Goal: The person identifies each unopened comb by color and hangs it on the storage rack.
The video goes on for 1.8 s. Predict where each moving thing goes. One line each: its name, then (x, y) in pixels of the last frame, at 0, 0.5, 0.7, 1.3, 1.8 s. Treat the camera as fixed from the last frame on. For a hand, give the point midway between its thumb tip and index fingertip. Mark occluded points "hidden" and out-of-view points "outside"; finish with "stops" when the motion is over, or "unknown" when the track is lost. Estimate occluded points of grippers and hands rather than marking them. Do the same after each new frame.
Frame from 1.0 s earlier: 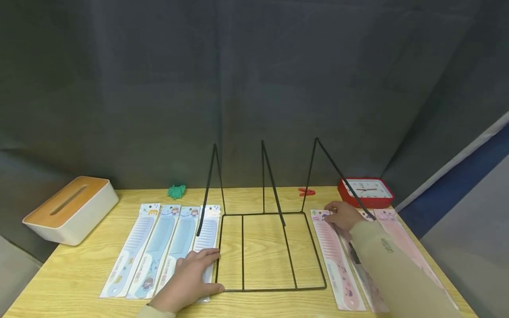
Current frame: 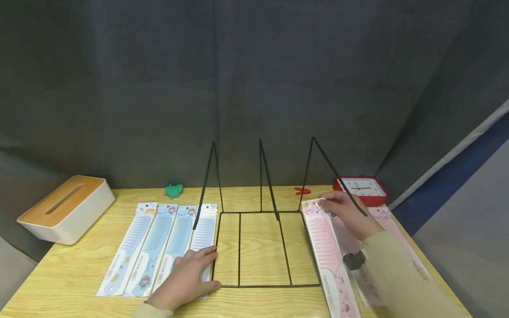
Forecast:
pink wide-tooth comb in packet: (329, 260) (291, 278) (284, 274) (263, 214) (255, 180)
right hand: (324, 201) (302, 222) (296, 217) (278, 166) (285, 152)

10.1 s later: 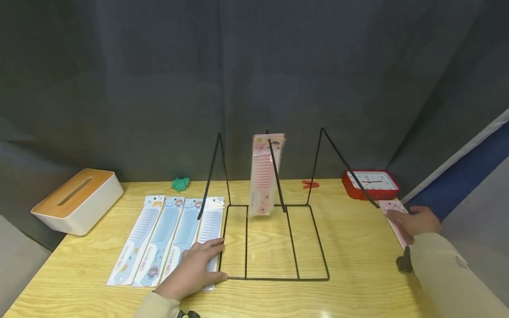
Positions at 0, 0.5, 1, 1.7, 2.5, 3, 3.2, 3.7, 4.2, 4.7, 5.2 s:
pink fine-tooth comb in packet: (399, 225) (409, 234) (394, 229) (319, 261) (289, 257) (269, 192) (271, 182) (265, 177) stops
blue wide-tooth comb in packet: (210, 231) (210, 231) (210, 231) (210, 231) (210, 231) (210, 231) (210, 231) (210, 231) (210, 231) (210, 231) (209, 243)
left hand: (236, 257) (236, 257) (235, 257) (236, 257) (236, 257) (236, 257) (236, 256) (235, 256) (237, 259) (225, 222) (213, 196)
right hand: (403, 207) (412, 220) (393, 204) (318, 219) (293, 214) (282, 167) (285, 171) (309, 222) (318, 255) stops

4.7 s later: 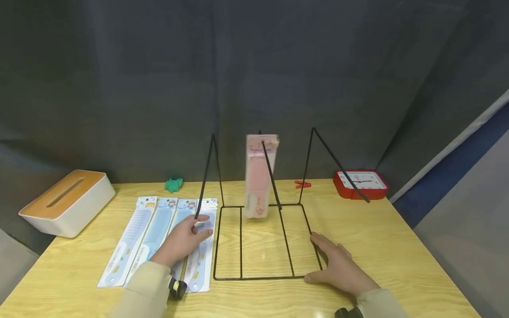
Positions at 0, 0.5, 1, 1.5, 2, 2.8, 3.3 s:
blue wide-tooth comb in packet: (202, 247) (203, 241) (199, 255) (190, 269) hidden (221, 222) (220, 175)
left hand: (219, 222) (207, 196) (208, 200) (190, 215) (199, 217) (213, 167) (216, 143)

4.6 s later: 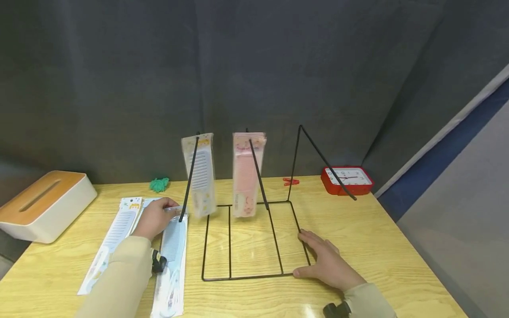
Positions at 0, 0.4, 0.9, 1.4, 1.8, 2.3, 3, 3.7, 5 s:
blue fine-tooth comb in packet: (172, 261) (168, 268) (191, 258) (190, 264) (191, 259) (209, 216) (203, 177) stops
blue fine-tooth comb in packet: (130, 280) (130, 280) (130, 280) (130, 280) (130, 280) (130, 280) (130, 280) (152, 236) (159, 280)
left hand: (188, 208) (185, 207) (183, 229) (189, 215) (192, 211) (199, 172) (185, 163) (170, 199) (176, 220)

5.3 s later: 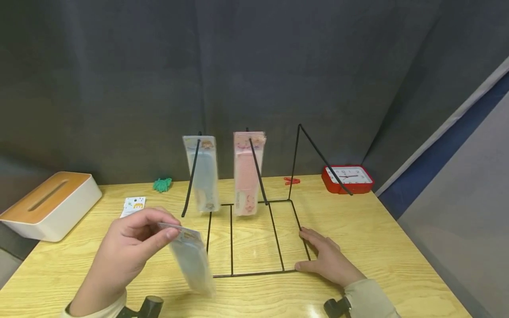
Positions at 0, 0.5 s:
left hand: (186, 227) (190, 212)

